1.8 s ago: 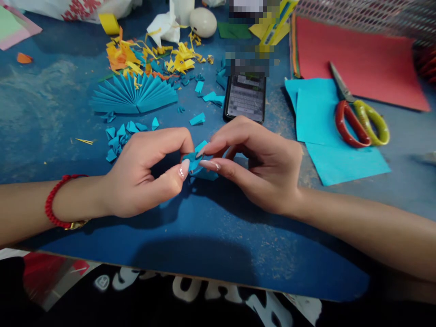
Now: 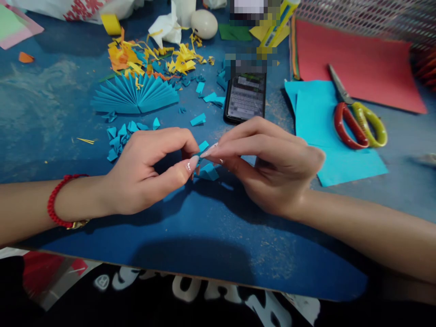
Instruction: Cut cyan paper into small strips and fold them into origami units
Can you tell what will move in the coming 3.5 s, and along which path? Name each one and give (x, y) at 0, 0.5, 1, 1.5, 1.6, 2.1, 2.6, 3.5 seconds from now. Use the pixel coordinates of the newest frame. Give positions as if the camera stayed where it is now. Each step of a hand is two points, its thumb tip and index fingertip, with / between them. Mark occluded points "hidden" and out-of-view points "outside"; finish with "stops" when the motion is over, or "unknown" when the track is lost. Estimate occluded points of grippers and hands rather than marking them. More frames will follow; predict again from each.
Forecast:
small folded cyan paper strip: (200, 157) (201, 154) (202, 149) (201, 148) (202, 148) (201, 155) (202, 155) (200, 159)
left hand: (199, 163)/(194, 173) (197, 161)/(192, 170) (206, 159)/(194, 156) (197, 148)/(190, 153) (200, 150)/(190, 156) (200, 156)/(191, 164) (208, 163)/(201, 160) (193, 162)/(199, 168)
right hand: (214, 154)/(204, 165) (214, 151)/(206, 159) (218, 147)/(212, 155) (216, 147)/(211, 154) (215, 148)/(210, 155) (212, 152)/(204, 161) (207, 154)/(214, 146) (204, 158)/(221, 143)

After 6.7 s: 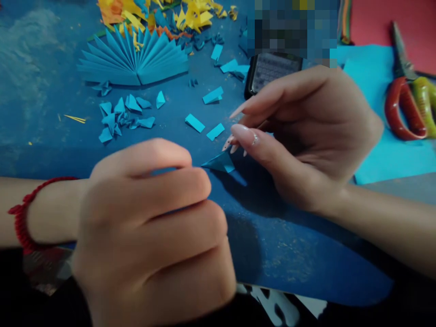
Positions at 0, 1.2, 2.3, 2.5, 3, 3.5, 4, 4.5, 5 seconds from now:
triangular cyan paper piece: (221, 163) hidden (221, 162) (208, 165) (218, 176) (213, 160) (208, 102) (214, 76) hidden
right hand: (239, 134)/(248, 123) (218, 178)/(202, 169) (223, 164)/(232, 144) (212, 164)/(228, 139) unknown

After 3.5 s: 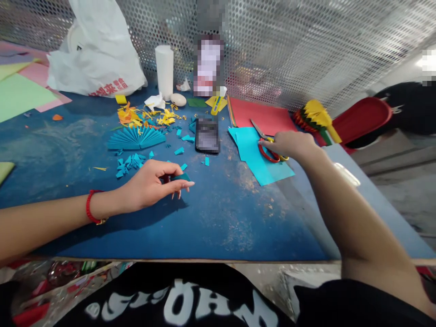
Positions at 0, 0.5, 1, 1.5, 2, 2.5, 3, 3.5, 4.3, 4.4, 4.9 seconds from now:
scissors with red and yellow handles: (266, 144) (267, 143) (278, 121) (226, 156) (226, 173) stops
triangular cyan paper piece: (183, 178) (177, 156) (178, 149) (181, 156) stops
left hand: (194, 184)/(180, 193) (189, 161)/(178, 173) (184, 155)/(178, 165) (190, 169)/(180, 173) (187, 165)/(177, 172) (186, 165)/(177, 175) (186, 166)/(175, 176) (181, 166)/(177, 176) (183, 166)/(177, 175) (185, 166)/(178, 175) (188, 167)/(178, 173)
right hand: (260, 142)/(276, 147) (265, 146)/(276, 149) (261, 133)/(273, 141) (213, 165)/(231, 169) (205, 189)/(234, 182) stops

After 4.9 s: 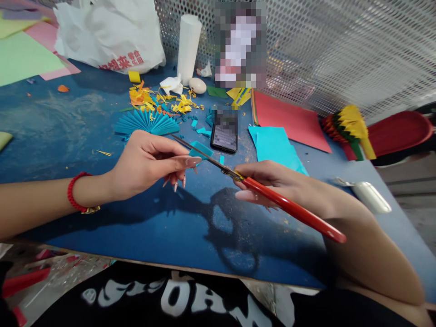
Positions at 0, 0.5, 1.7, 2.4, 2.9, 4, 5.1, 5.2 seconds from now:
scissors with red and yellow handles: (254, 184) (252, 182) (251, 180) (245, 179) (242, 183) (240, 165) (279, 137) (279, 137)
triangular cyan paper piece: (200, 151) (200, 149) (200, 150) (199, 148) (201, 153) (198, 169) (199, 173) (201, 180)
left hand: (206, 168)/(193, 173) (203, 169)/(194, 169) (202, 168)/(196, 169) (198, 165)/(195, 164) (198, 169)/(196, 170) (210, 182)/(196, 187) (219, 170)/(179, 188) (219, 176)/(180, 191)
right hand: (224, 199)/(258, 195) (223, 202)/(258, 195) (228, 201)/(261, 197) (243, 204)/(249, 197) (242, 209)/(243, 199) (221, 175)/(256, 183) (207, 182)/(203, 180) (206, 183)/(204, 178)

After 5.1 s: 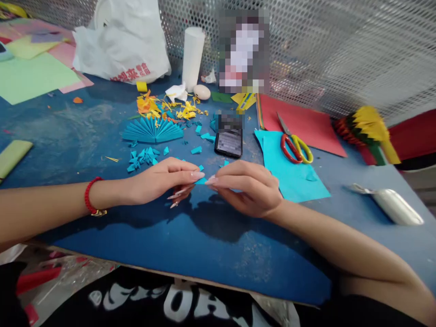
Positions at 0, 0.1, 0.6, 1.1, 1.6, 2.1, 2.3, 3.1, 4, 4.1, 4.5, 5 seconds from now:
triangular cyan paper piece: (201, 180) (203, 186) (201, 201) (203, 200) (200, 196) (201, 195) (200, 189) (201, 185) stops
left hand: (220, 177)/(181, 194) (221, 183)/(182, 197) (210, 187)/(183, 203) (209, 189)/(188, 204) (196, 196)/(187, 205) (198, 194)/(192, 202) (197, 192)/(196, 196) (202, 187)/(198, 190) stops
right hand: (210, 188)/(205, 187) (209, 189)/(206, 185) (216, 207)/(211, 221) (218, 204)/(205, 210) (223, 194)/(206, 195) (218, 195)/(206, 199) (210, 189)/(205, 189) (206, 189)/(206, 186) (206, 185)/(207, 185) (207, 185)/(207, 184) (202, 184)/(207, 182) (202, 187)/(205, 183)

